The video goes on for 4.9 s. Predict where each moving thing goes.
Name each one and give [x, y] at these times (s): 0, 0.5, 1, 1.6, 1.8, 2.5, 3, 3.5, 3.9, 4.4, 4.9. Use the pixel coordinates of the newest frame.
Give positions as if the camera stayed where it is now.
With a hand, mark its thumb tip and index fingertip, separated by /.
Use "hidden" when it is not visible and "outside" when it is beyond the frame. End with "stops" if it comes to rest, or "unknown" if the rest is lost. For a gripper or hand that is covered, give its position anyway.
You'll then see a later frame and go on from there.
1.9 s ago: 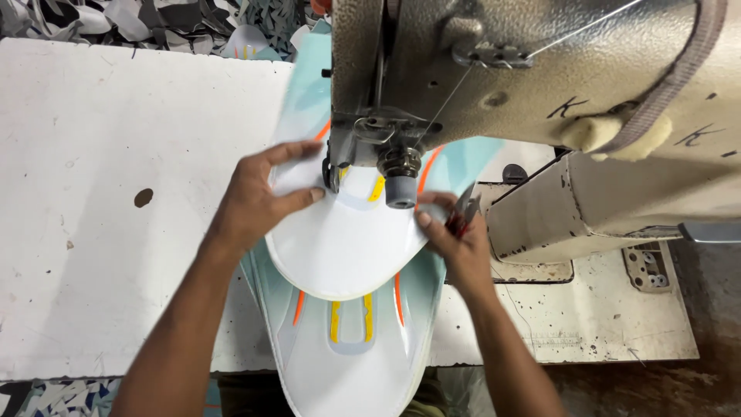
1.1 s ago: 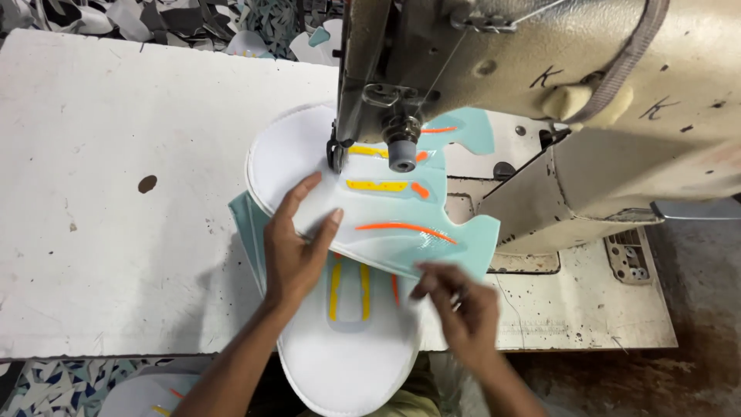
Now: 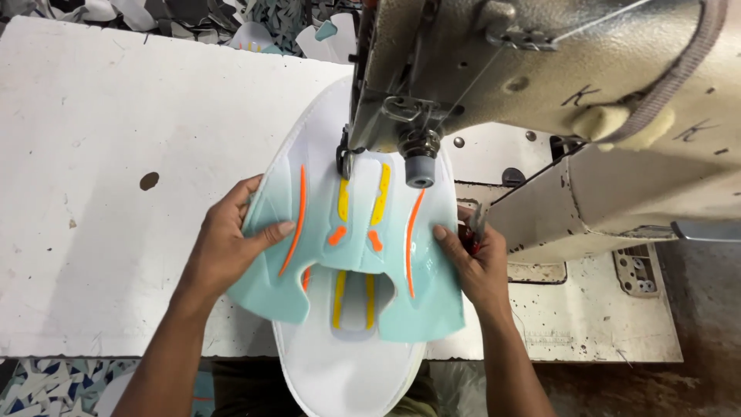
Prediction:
red-handled thread snips: [475, 229] [473, 190] [453, 307] [463, 290] [466, 285] [481, 262] [484, 214] [476, 188] [486, 194] [497, 201] [507, 208]
mint and white shoe upper: [362, 199] [363, 169] [370, 144] [370, 144] [370, 144] [370, 144] [370, 144] [342, 110] [355, 27] [351, 5] hidden
mint and white shoe upper: [353, 301] [353, 301] [362, 299] [361, 358] outside [368, 248] [372, 207] [370, 187] [373, 180] stops
left hand: [295, 225]/[278, 180] [294, 190]/[276, 146] [313, 307]/[265, 263] [300, 363]/[254, 324] outside/[191, 384] [319, 218]/[295, 173] [322, 183]/[298, 139] [263, 125]/[253, 113] [276, 42]/[302, 29] [317, 32]/[321, 7] [250, 149]/[219, 111]
right hand: [436, 229]/[438, 211] [443, 186]/[441, 176] [422, 308]/[447, 281] [444, 387]/[463, 355] [477, 403]/[540, 366] [444, 252]/[463, 221] [448, 207]/[463, 179] [443, 184]/[456, 160] [441, 118]/[442, 112] [391, 114]/[381, 115] [469, 197]/[485, 174]

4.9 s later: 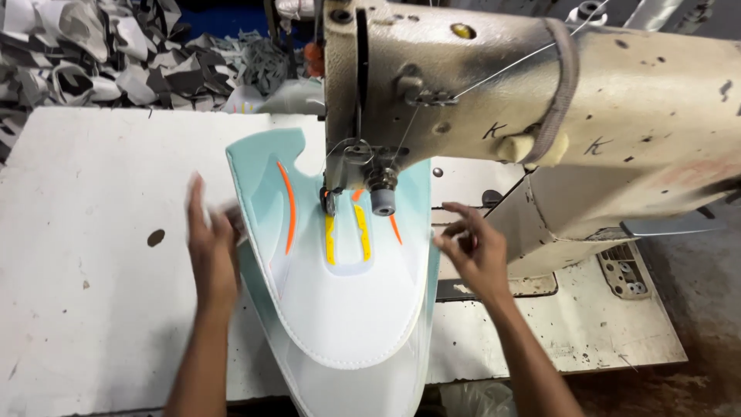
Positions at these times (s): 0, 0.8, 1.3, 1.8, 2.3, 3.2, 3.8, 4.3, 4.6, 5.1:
red-handled thread snips: [468, 241] [434, 247] [434, 230] [408, 299] [395, 365] [459, 254] [447, 260] [477, 269] [440, 332] [446, 326]
mint and white shoe upper: [346, 234] [342, 244] [344, 225] [353, 230] [364, 235] [348, 260] [336, 256] [331, 234] stops
mint and white shoe upper: [359, 389] [359, 389] [359, 389] [359, 389] [359, 389] [359, 389] [359, 389] [359, 389] [349, 344] outside
left hand: [228, 216]/[199, 184] [320, 290]/[296, 251] [323, 264]/[301, 223] [316, 228]/[279, 154] [335, 273]/[312, 243] [290, 241]/[231, 189] [284, 265]/[265, 223] [210, 298]/[199, 273] [319, 361]/[263, 327] outside
right hand: [432, 234]/[444, 212] [400, 258]/[398, 236] [402, 240]/[401, 219] [376, 300]/[371, 278] [370, 348]/[356, 328] [427, 266]/[430, 256] [414, 259]/[414, 249] [455, 262]/[450, 256] [411, 338]/[428, 310] [439, 408]/[466, 372]

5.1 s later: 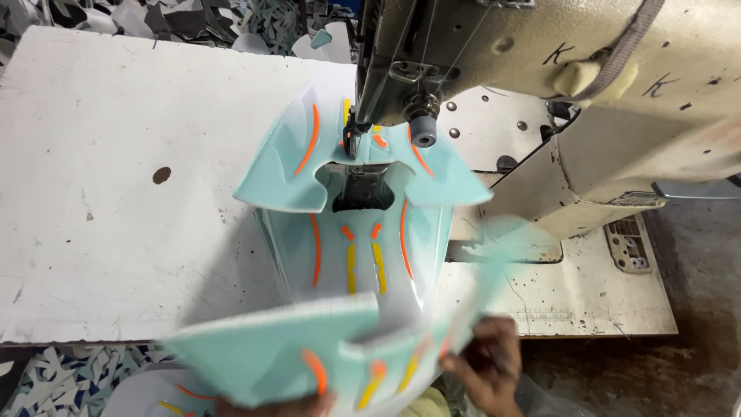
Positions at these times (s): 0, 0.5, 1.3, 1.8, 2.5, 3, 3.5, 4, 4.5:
red-handled thread snips: [452, 269] [461, 259] [462, 214] [453, 192] hidden hidden [495, 187] [452, 185] [450, 157]
mint and white shoe upper: [362, 122] [362, 122] [362, 122] [333, 117] [350, 22] [355, 30] hidden hidden hidden
mint and white shoe upper: [391, 373] [354, 238] [358, 198] [358, 188] [372, 182] [372, 182] [372, 182] [360, 185] [362, 153]
left hand: [307, 391]/[284, 354] [311, 221]/[307, 199] [314, 192]/[305, 170] [250, 158]/[239, 135] [290, 61]/[304, 46] [330, 66]/[335, 38] [293, 185]/[273, 137] [333, 216]/[316, 182] [336, 180]/[319, 144]
right hand: [437, 347]/[466, 317] [420, 255]/[440, 226] [420, 210]/[439, 185] [418, 192]/[433, 166] [394, 135]/[390, 128] [405, 136]/[405, 134] [459, 190]/[470, 159] [416, 195]/[415, 173] [415, 164]/[417, 144]

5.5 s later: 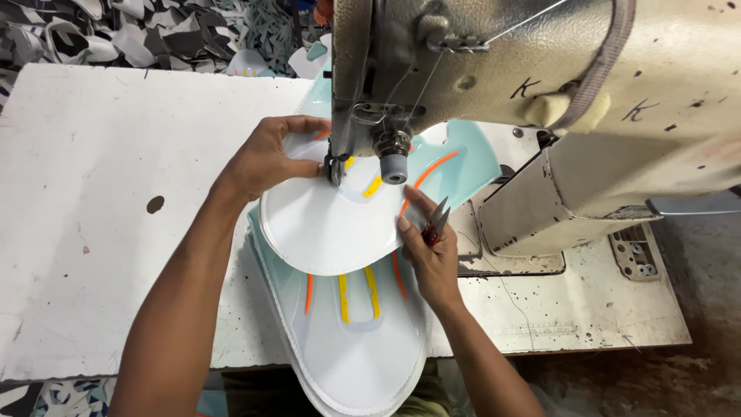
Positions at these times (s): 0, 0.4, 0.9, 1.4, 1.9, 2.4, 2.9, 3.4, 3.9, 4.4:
red-handled thread snips: [435, 224] [409, 262] [454, 298] [436, 157] [460, 221] [454, 210] [478, 189] [450, 292] [454, 288] [460, 283]
mint and white shoe upper: [364, 174] [367, 181] [367, 181] [364, 197] [349, 213] [344, 189] [346, 162] stops
mint and white shoe upper: [358, 295] [358, 295] [358, 295] [358, 295] [358, 295] [358, 295] [358, 295] [357, 305] [390, 410] [347, 286]
left hand: [323, 173]/[330, 129] [278, 226]/[178, 206] [341, 226]/[315, 189] [313, 197]/[319, 163] [297, 250]/[273, 201] [288, 210]/[272, 167] [210, 192]/[209, 173] [315, 313]/[268, 277] outside/[324, 414] [300, 264]/[291, 238]
right hand: [399, 223]/[405, 193] [380, 255]/[387, 218] [433, 285]/[420, 268] [423, 170]/[422, 149] [425, 225]/[426, 215] [419, 207]/[423, 199] [453, 180]/[438, 182] [423, 293]/[439, 273] [460, 368]/[488, 339] [423, 277]/[448, 240]

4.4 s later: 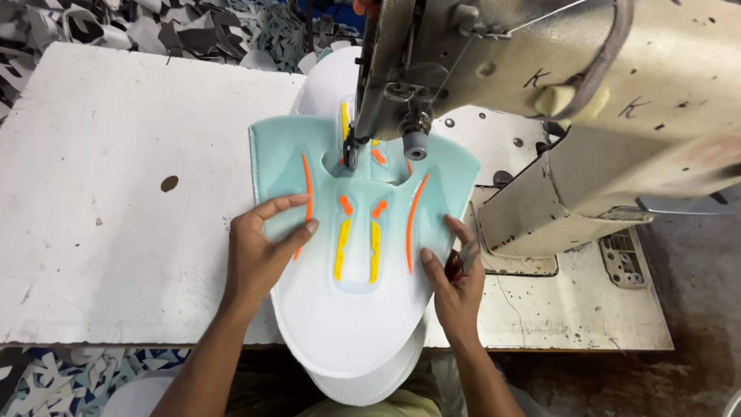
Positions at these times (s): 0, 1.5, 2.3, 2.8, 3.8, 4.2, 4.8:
red-handled thread snips: [461, 262] [458, 165] [460, 183] [462, 194] [450, 156] [435, 222] [402, 311]
mint and white shoe upper: [361, 127] [334, 116] [338, 29] hidden hidden hidden hidden
mint and white shoe upper: [359, 247] [365, 177] [365, 177] [371, 190] [367, 148] [374, 158] [380, 159]
left hand: [315, 228]/[308, 205] [282, 127]/[281, 115] [304, 57]/[267, 34] [341, 237]/[328, 193] [341, 181]/[329, 148] [332, 157]/[332, 120] [348, 199]/[335, 168]
right hand: [427, 253]/[451, 222] [440, 177]/[452, 154] [388, 129]/[390, 114] [434, 201]/[430, 171] [419, 164]/[424, 145] [400, 220]/[399, 203] [375, 299]/[361, 279]

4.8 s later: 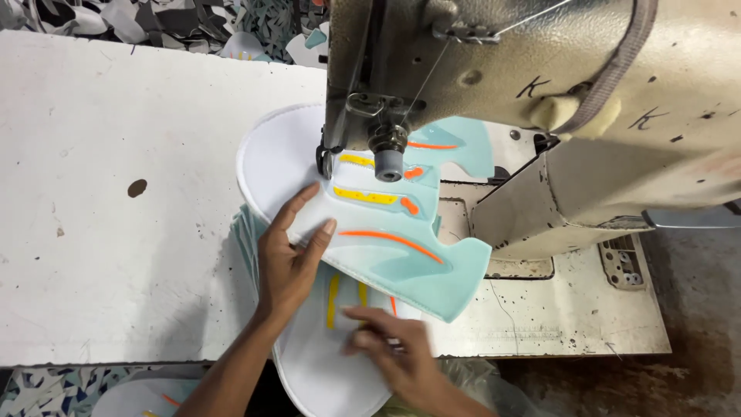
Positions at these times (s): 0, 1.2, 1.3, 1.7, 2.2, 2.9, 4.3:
red-handled thread snips: [394, 345] [451, 256] [452, 250] [454, 215] [475, 256] [469, 354] [451, 221]
mint and white shoe upper: [366, 180] [337, 206] [340, 201] [342, 169] [340, 143] stops
mint and white shoe upper: [346, 301] [346, 301] [346, 301] [346, 301] [346, 301] [372, 370] [345, 217]
left hand: [331, 223]/[316, 186] [279, 237]/[264, 181] [275, 232]/[263, 185] [280, 189]/[261, 147] [210, 254]/[214, 241] outside/[229, 392] [290, 207]/[281, 181]
right hand: [363, 332]/[349, 308] [413, 257]/[418, 244] [414, 250]/[418, 237] [418, 213]/[422, 197] [455, 251]/[456, 233] [433, 359]/[448, 312] [412, 222]/[411, 208]

